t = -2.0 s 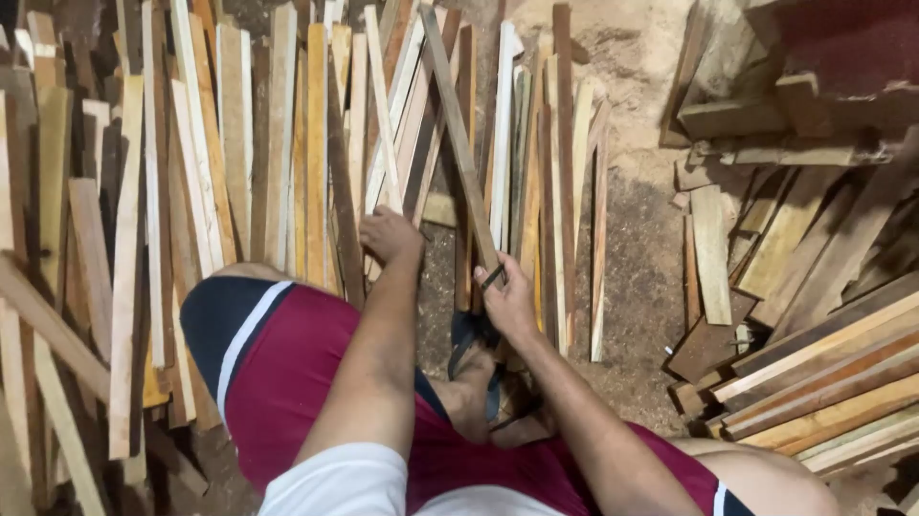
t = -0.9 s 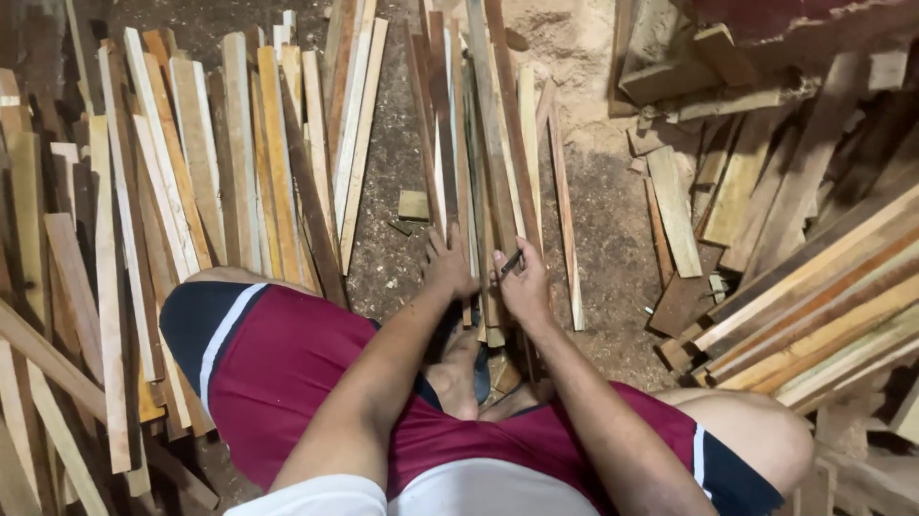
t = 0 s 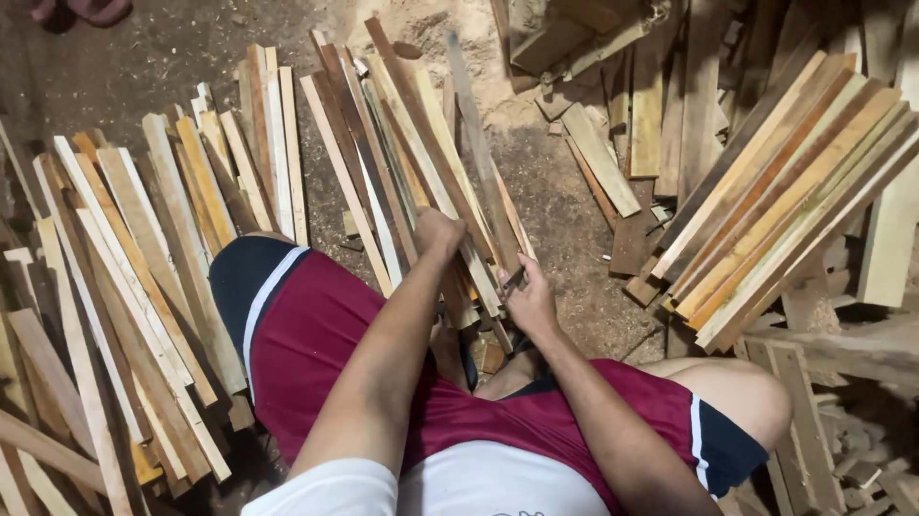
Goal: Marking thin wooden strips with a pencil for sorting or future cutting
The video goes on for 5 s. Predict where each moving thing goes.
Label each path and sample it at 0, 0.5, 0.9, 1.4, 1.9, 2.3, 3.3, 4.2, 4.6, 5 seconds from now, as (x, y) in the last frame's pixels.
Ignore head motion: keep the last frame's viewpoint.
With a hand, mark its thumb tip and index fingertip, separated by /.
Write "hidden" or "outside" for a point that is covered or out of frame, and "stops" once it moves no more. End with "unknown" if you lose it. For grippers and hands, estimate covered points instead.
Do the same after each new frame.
grey-brown flat wooden slat: (481, 151) (461, 154) (490, 120) (487, 94) (431, 164) (436, 168) (494, 227) (488, 235) (471, 223) (421, 197)
green pencil: (513, 281) (501, 275) (536, 278) (572, 295) (561, 311) (563, 312) (627, 282) (591, 259) (589, 267) (609, 286)
whitish thin wooden strip: (431, 179) (425, 184) (449, 122) (424, 143) (442, 159) (447, 160) (502, 212) (494, 203) (478, 202) (425, 179)
left hand: (459, 222)/(432, 219) (449, 230)/(447, 226) (478, 196)/(471, 181) (518, 232)/(512, 212) (524, 259)/(523, 238) (525, 260)/(525, 237) (531, 267)/(531, 235) (564, 302)/(566, 269) (551, 281)/(549, 244) (490, 238)/(485, 203)
right hand: (500, 270)/(517, 254) (482, 273)/(503, 249) (518, 271)/(530, 245) (544, 287)/(565, 251) (555, 307)/(557, 270) (554, 308)/(559, 272) (612, 249)/(596, 223) (535, 214)/(511, 205) (536, 242)/(518, 239) (567, 265)/(571, 236)

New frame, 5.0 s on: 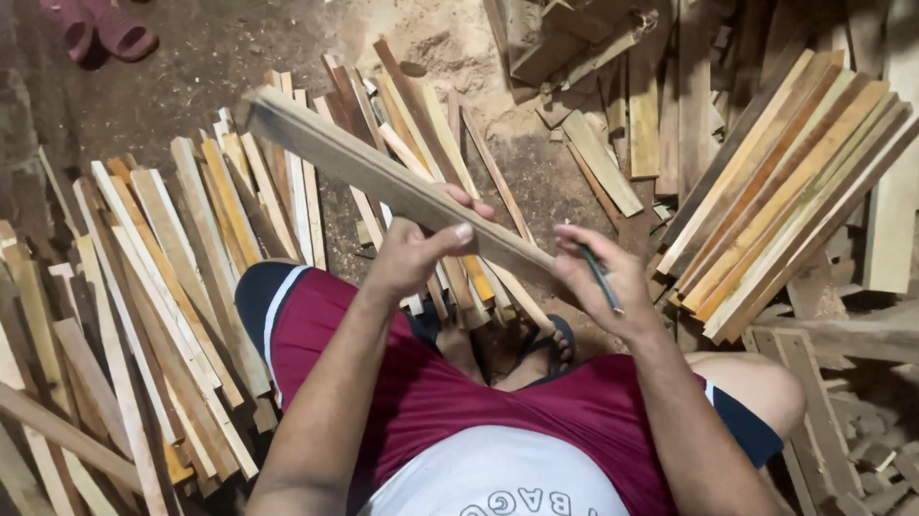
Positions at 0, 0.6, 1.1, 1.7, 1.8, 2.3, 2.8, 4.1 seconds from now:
grey-brown flat wooden slat: (409, 198) (416, 173) (375, 136) (348, 141) (350, 136) (415, 127) (435, 120) (625, 240)
green pencil: (597, 275) (592, 259) (576, 256) (620, 276) (616, 276) (581, 234) (604, 227) (685, 324)
whitish thin wooden strip: (415, 182) (421, 162) (384, 119) (371, 124) (375, 119) (439, 114) (464, 105) (756, 178)
left hand: (475, 232)/(470, 201) (515, 250)/(507, 215) (516, 245)/(510, 205) (476, 219)/(466, 184) (475, 213)/(465, 181) (538, 270)/(539, 241) (545, 281)/(556, 263) (609, 360)/(627, 329)
right hand: (556, 257)/(558, 230) (570, 240)/(567, 209) (531, 229)/(511, 228) (577, 251)/(557, 253) (570, 252)/(551, 252) (529, 197)/(509, 193) (557, 190)/(533, 188) (670, 288)/(669, 284)

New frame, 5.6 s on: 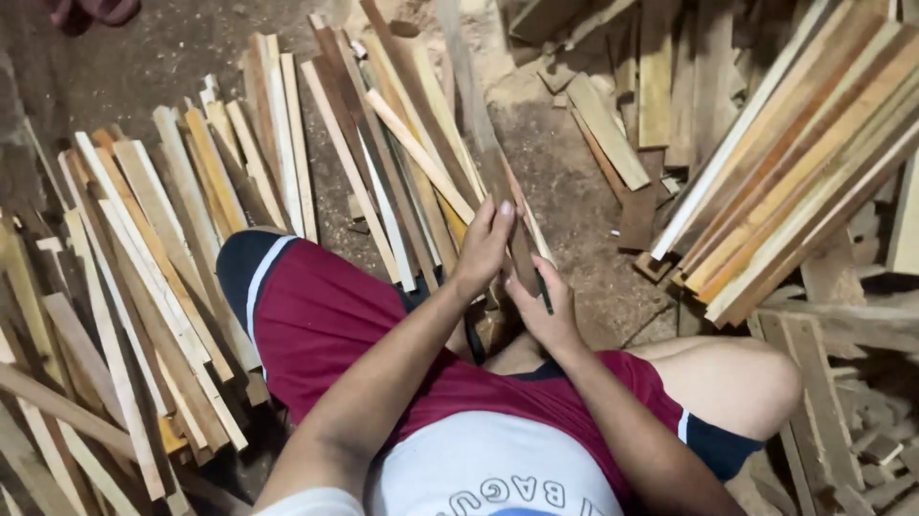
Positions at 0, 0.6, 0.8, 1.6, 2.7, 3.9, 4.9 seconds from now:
grey-brown flat wooden slat: (485, 151) (448, 169) (464, 148) (406, 178) (491, 209) (409, 165) (304, 142)
green pencil: (544, 294) (518, 284) (524, 282) (553, 311) (545, 180) (551, 258) (619, 302)
peach-orange wooden strip: (442, 183) (442, 183) (423, 182) (401, 175) (492, 184) (410, 147) (314, 126)
left hand: (511, 208)/(517, 195) (461, 256)/(462, 254) (469, 226)/(449, 230) (483, 246)/(480, 213) (542, 325)/(542, 325) (496, 274)/(509, 254) (422, 208)/(412, 172)
right hand: (502, 283)/(523, 256) (498, 280)/(509, 255) (490, 281)/(507, 252) (533, 311)/(539, 274) (501, 132)/(474, 124) (504, 238)/(488, 234) (583, 292)/(574, 291)

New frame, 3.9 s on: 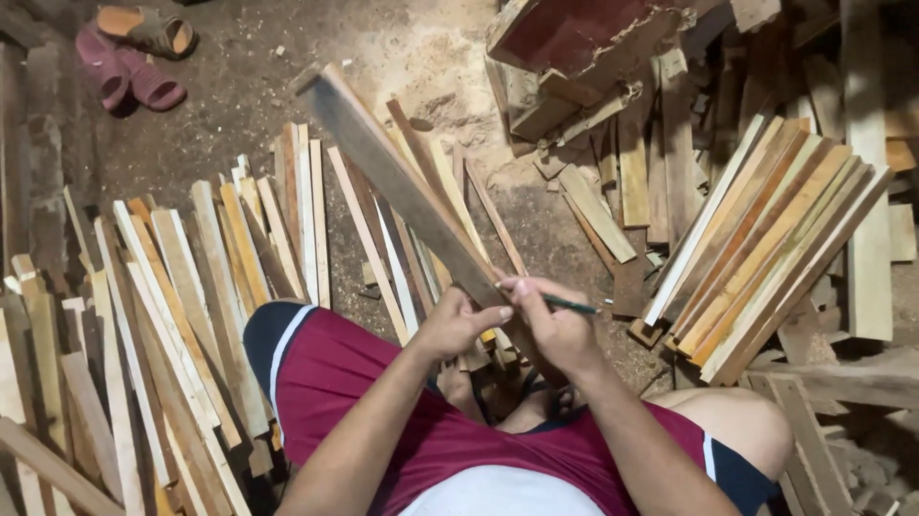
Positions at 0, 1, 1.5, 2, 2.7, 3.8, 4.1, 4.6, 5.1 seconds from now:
grey-brown flat wooden slat: (428, 222) (346, 200) (513, 262) (427, 219) (455, 212) (595, 274) (618, 265) (609, 258) (446, 209)
green pencil: (557, 301) (614, 346) (593, 220) (571, 317) (587, 364) hidden hidden (661, 295) (518, 350)
peach-orange wooden strip: (438, 205) (358, 185) (527, 245) (439, 207) (469, 205) (735, 220) (717, 219) (709, 230) (709, 230)
left hand: (505, 319)/(516, 300) (444, 257)/(434, 227) (556, 368)/(560, 354) (508, 308)/(514, 277) (511, 284)/(510, 231) (589, 292)/(596, 302) (613, 278)/(619, 289) (609, 268)/(617, 278) (467, 254)/(480, 266)
right hand: (515, 283)/(500, 281) (581, 337)/(573, 337) (563, 181)/(542, 164) (532, 291)/(517, 290) (556, 334)/(542, 334) (673, 286)/(680, 297) (655, 312)/(656, 315) (655, 273)/(658, 273) (486, 348)/(502, 321)

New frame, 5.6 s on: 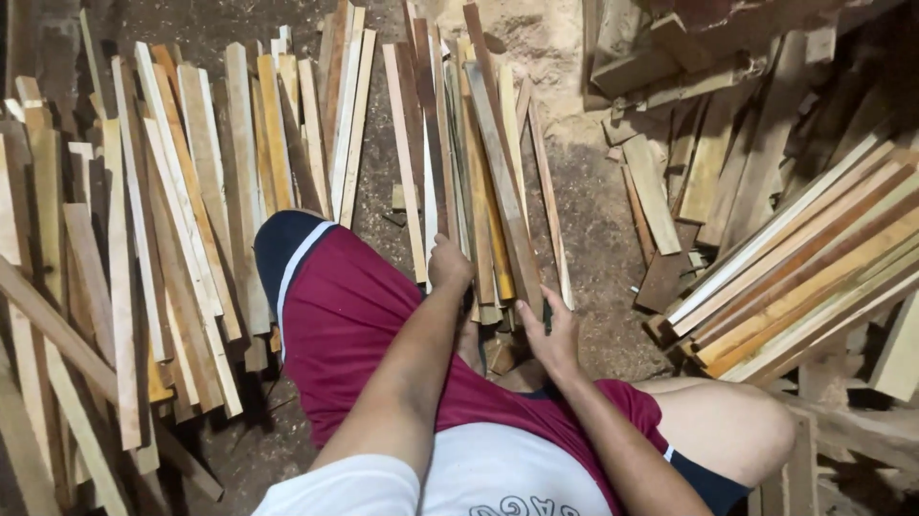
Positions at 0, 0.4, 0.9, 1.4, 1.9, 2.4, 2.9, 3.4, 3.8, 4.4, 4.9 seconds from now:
grey-brown flat wooden slat: (504, 186) (520, 161) (546, 152) (503, 202) (505, 211) (575, 270) (578, 278) (564, 245) (511, 196) (436, 177) (499, 192)
green pencil: (547, 312) (561, 310) (604, 330) (596, 345) (597, 354) (686, 318) (716, 342) (691, 334) (655, 336) (680, 357) (692, 338)
pale pink and yellow wooden strip: (438, 143) (467, 171) (463, 163) (511, 190) (515, 197) (587, 243) (591, 255) (573, 230) (514, 180) (435, 154) (497, 173)
left hand: (463, 262)/(446, 247) (493, 257)/(491, 244) (532, 249)/(538, 231) (559, 273)/(562, 248) (559, 281)/(568, 257) (599, 368)/(599, 366) (599, 363)/(590, 360) (590, 348)/(573, 358) (587, 313)/(600, 285) (547, 262)/(544, 233) (592, 289)/(589, 260)
right hand: (516, 307)/(534, 288) (525, 298)/(543, 276) (581, 316)/(604, 284) (584, 340)/(602, 308) (586, 346)/(602, 315) (668, 267)/(639, 237) (686, 270)/(653, 246) (654, 271)/(627, 257) (612, 297)/(595, 301) (632, 318)/(619, 313) (676, 301)/(655, 280)

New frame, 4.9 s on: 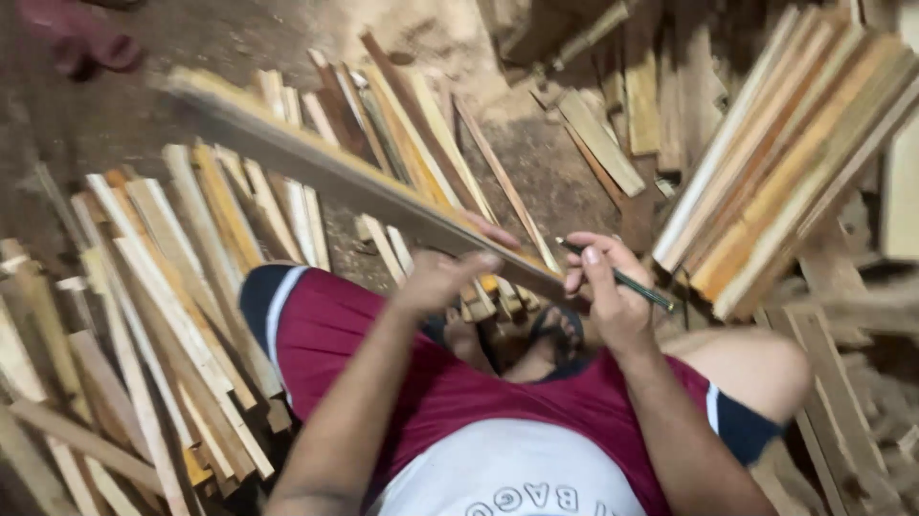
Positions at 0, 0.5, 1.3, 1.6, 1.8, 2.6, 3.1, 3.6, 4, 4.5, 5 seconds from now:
grey-brown flat wooden slat: (388, 204) (485, 252) (380, 187) (462, 181) (527, 197) (610, 234) (509, 172) (416, 196) (414, 209) (411, 169) (436, 173)
green pencil: (620, 278) (557, 256) (655, 314) (602, 356) (662, 342) (666, 229) (581, 275) (508, 298) (505, 306) (502, 287) (535, 291)
pale pink and yellow wooden strip: (395, 186) (494, 227) (384, 172) (458, 161) (610, 159) (731, 155) (727, 161) stops
brown and salmon wooden strip: hidden hidden hidden hidden hidden (367, 196) (367, 196) (367, 196) (370, 179) (388, 188) (338, 158)
left hand: (503, 263)/(494, 237) (548, 341)/(539, 340) (453, 234)/(448, 195) (507, 249)/(516, 182) (551, 276)/(557, 240) (598, 257)/(602, 269) (524, 213)/(509, 203) (415, 253)/(403, 256) (425, 281)/(400, 273) (446, 262)/(439, 251) (429, 233)/(422, 217)
right hand: (593, 249)/(573, 235) (509, 215)/(482, 204) (622, 280)/(604, 271) (571, 322)/(554, 345) (639, 301)/(623, 302) (684, 241)/(678, 245) (556, 266)/(558, 245) (472, 304)/(484, 279) (471, 311)/(484, 288) (466, 283)/(477, 261) (496, 298)/(505, 270)

